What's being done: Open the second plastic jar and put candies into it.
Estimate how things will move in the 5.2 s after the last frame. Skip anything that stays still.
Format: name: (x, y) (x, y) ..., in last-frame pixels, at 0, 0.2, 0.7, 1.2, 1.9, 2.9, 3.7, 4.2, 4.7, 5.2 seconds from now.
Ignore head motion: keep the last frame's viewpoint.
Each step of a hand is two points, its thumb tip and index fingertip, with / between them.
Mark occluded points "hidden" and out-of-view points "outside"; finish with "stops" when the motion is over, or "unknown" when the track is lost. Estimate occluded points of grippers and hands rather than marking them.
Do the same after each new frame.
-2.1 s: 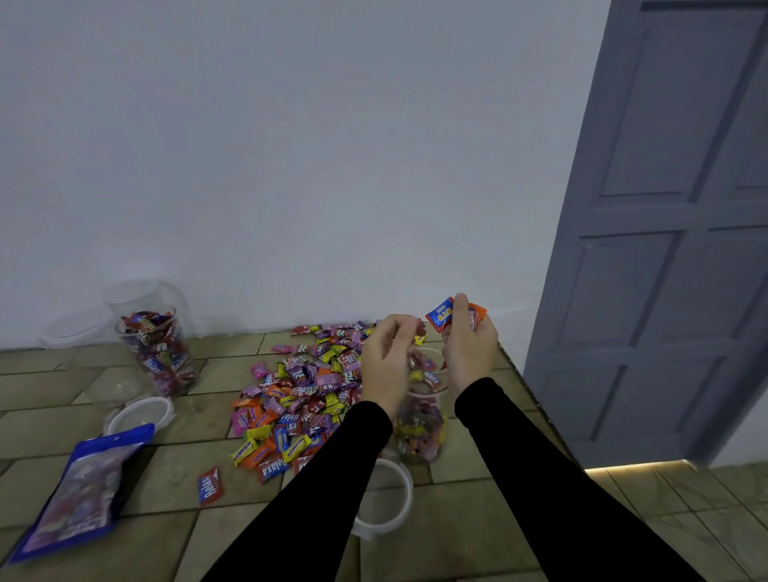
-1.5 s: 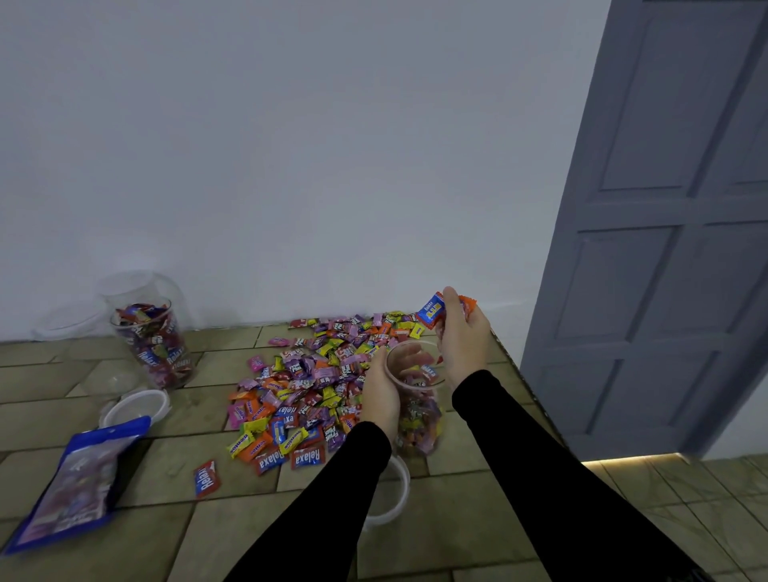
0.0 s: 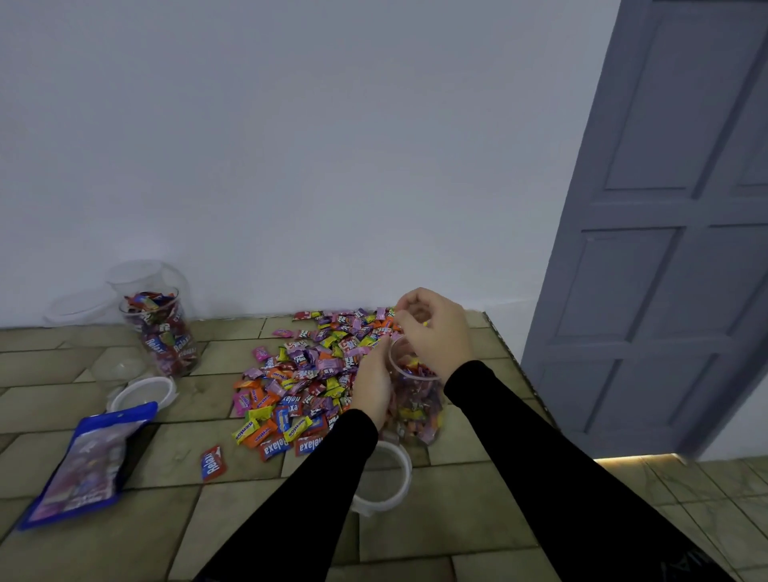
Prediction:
handful of yellow and pink candies: hidden hidden hidden (248, 403) (247, 386) (321, 318) (392, 294) (404, 309) hidden hidden
handful of red and blue candies: hidden hidden hidden (315, 387) (294, 381) (364, 288) (445, 306) (444, 308) (441, 310) (430, 317)
left hand: (385, 335)/(419, 345) (357, 344)/(376, 349) (270, 414)/(245, 391) (273, 406)/(266, 388) (259, 388)/(257, 382) (332, 306)/(333, 307) (398, 283)/(400, 280) (410, 297)/(415, 295) (397, 304)/(419, 310) (382, 329)/(429, 355)
right hand: (399, 315)/(395, 317) (347, 321)/(342, 323) (285, 410)/(292, 383) (293, 425)/(301, 407) (286, 371)/(291, 378) (363, 253)/(358, 287) (459, 273)/(437, 300) (458, 276)/(437, 304) (456, 277)/(437, 305) (430, 275)/(429, 309)

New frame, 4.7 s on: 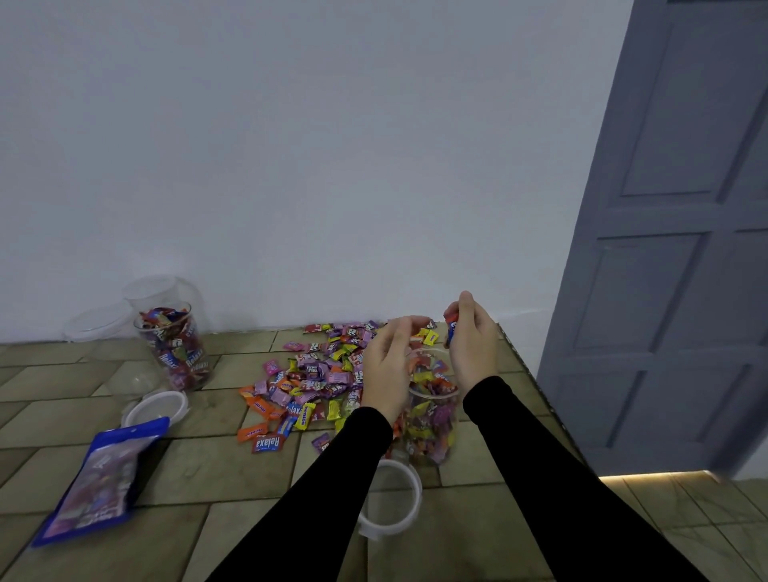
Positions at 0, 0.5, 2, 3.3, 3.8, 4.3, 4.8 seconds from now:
left hand: (406, 319)/(429, 326) (391, 345)/(439, 371) (392, 343)/(423, 353) (375, 344)/(380, 346) (384, 335)/(368, 320) (376, 336)/(366, 319) (366, 332)/(363, 316)
right hand: (466, 291)/(446, 321) (439, 290)/(438, 325) (419, 379)/(424, 370) (414, 323)/(414, 325) (388, 336)/(392, 315) (388, 332)/(392, 318) (388, 322)/(386, 321)

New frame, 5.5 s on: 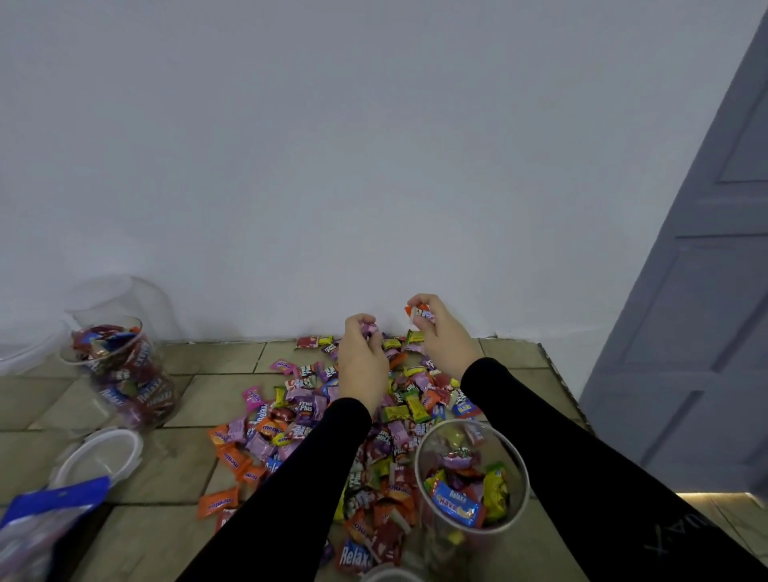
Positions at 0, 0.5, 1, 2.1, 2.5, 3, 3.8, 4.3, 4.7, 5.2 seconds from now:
handful of pink and purple candies: (367, 330) (364, 333) (399, 381) (439, 392) hidden hidden hidden hidden hidden hidden
handful of orange and yellow candies: (421, 313) (462, 299) (517, 350) (519, 352) (516, 353) (482, 379) (459, 421) (464, 470) hidden hidden
left hand: (373, 330)/(374, 321) (377, 321)/(372, 309) (411, 362)/(408, 345) (454, 395)/(455, 369) (395, 384)/(424, 377) (400, 397)/(479, 426) (406, 399)/(471, 425) (414, 403)/(484, 443) (412, 398)/(465, 429) (418, 400)/(469, 427)
right hand: (419, 315)/(408, 307) (463, 287)/(457, 275) (519, 347)/(516, 326) (527, 352)/(527, 331) (523, 355)/(523, 334) (474, 401)/(473, 383) (477, 437)/(458, 429) (474, 400)/(459, 402) (448, 481)/(446, 452) (445, 433)/(438, 424)

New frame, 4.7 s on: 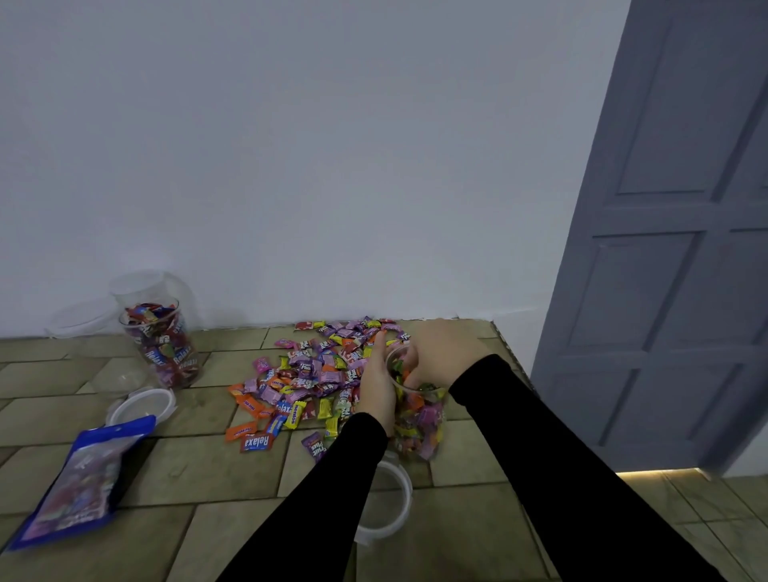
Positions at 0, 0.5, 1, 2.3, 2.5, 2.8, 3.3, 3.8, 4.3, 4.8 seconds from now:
handful of green and red candies: hidden hidden hidden (359, 333) (365, 315) (371, 288) (384, 316) (402, 346) hidden hidden
handful of green and blue candies: hidden hidden hidden (413, 342) (422, 320) (423, 290) (437, 314) (441, 315) (432, 319) (419, 337)
left hand: (383, 333)/(419, 351) (387, 333)/(421, 347) (392, 361)/(390, 355) (370, 340)/(367, 331) (367, 317)/(366, 326) (379, 288)/(375, 308) (390, 321)/(391, 344) (411, 349)/(424, 331) (373, 331)/(425, 347) (374, 332)/(422, 345)
right hand: (406, 376)/(406, 364) (403, 345)/(400, 343) (420, 335)/(420, 337) (404, 346)/(401, 342) (411, 319)/(406, 316) (421, 282)/(408, 274) (444, 305)/(429, 295) (451, 308)/(432, 300) (443, 306)/(422, 301) (417, 343)/(389, 335)

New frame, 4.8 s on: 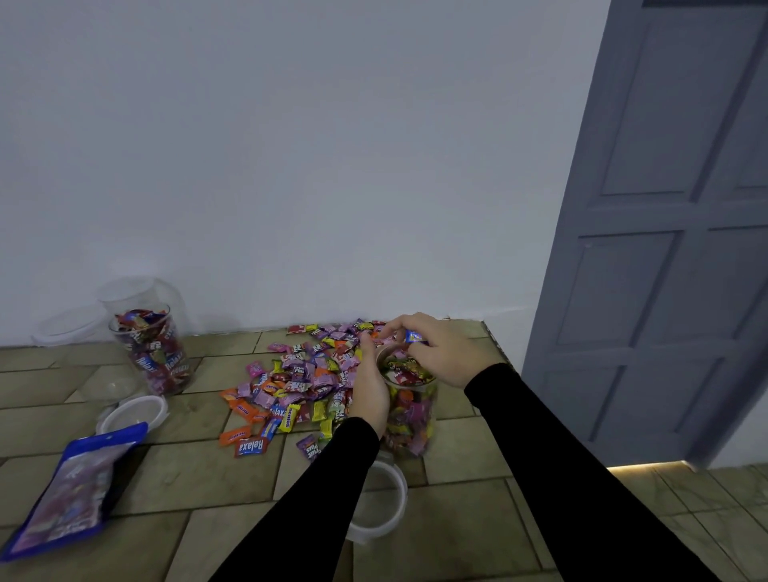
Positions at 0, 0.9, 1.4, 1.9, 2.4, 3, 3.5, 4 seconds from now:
handful of green and blue candies: (412, 337) (400, 364) (400, 364) (400, 364) (400, 364) hidden hidden hidden
handful of pink and dark red candies: hidden hidden hidden hidden (373, 373) (373, 326) hidden hidden
handful of red and purple candies: hidden hidden hidden hidden hidden (409, 329) (409, 362) hidden
left hand: (367, 334)/(414, 346) (369, 333)/(404, 345) (364, 343)/(386, 349) (374, 393)/(379, 384) (371, 379)/(373, 387) (395, 314)/(384, 321) (393, 338)/(393, 348) (365, 347)/(372, 358)
right hand: (409, 344)/(382, 336) (404, 352)/(396, 351) (439, 303)/(429, 315) unknown

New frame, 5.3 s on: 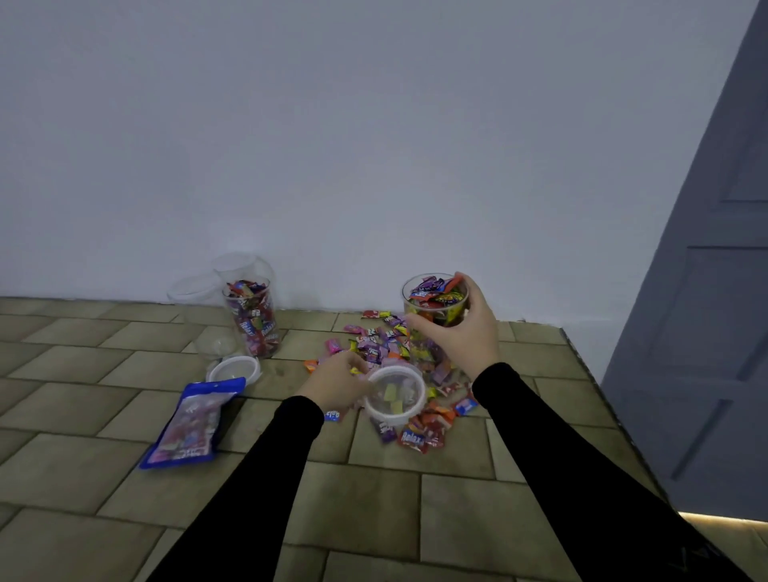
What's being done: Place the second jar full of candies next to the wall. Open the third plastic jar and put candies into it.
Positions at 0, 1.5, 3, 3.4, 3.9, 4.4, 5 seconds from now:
clear plastic jar: (437, 326) (299, 288) stops
round white-rimmed plastic lid: (395, 392) (301, 334) (298, 346) stops
empty clear jar with lid: (206, 318) (206, 318) (206, 318) (199, 315) (170, 286) (275, 295) (460, 377)
left hand: (371, 388)/(367, 376) (307, 339)/(293, 342) (219, 321)/(168, 316) (220, 314)/(188, 303) (184, 286)/(142, 275) (300, 304)/(257, 275) (498, 400)/(459, 346)
right hand: (407, 316)/(451, 274) (276, 279)/(304, 259) (192, 283)/(200, 265) (187, 291)/(207, 276) (161, 275)/(176, 243) (270, 277)/(283, 249) (466, 373)/(481, 332)

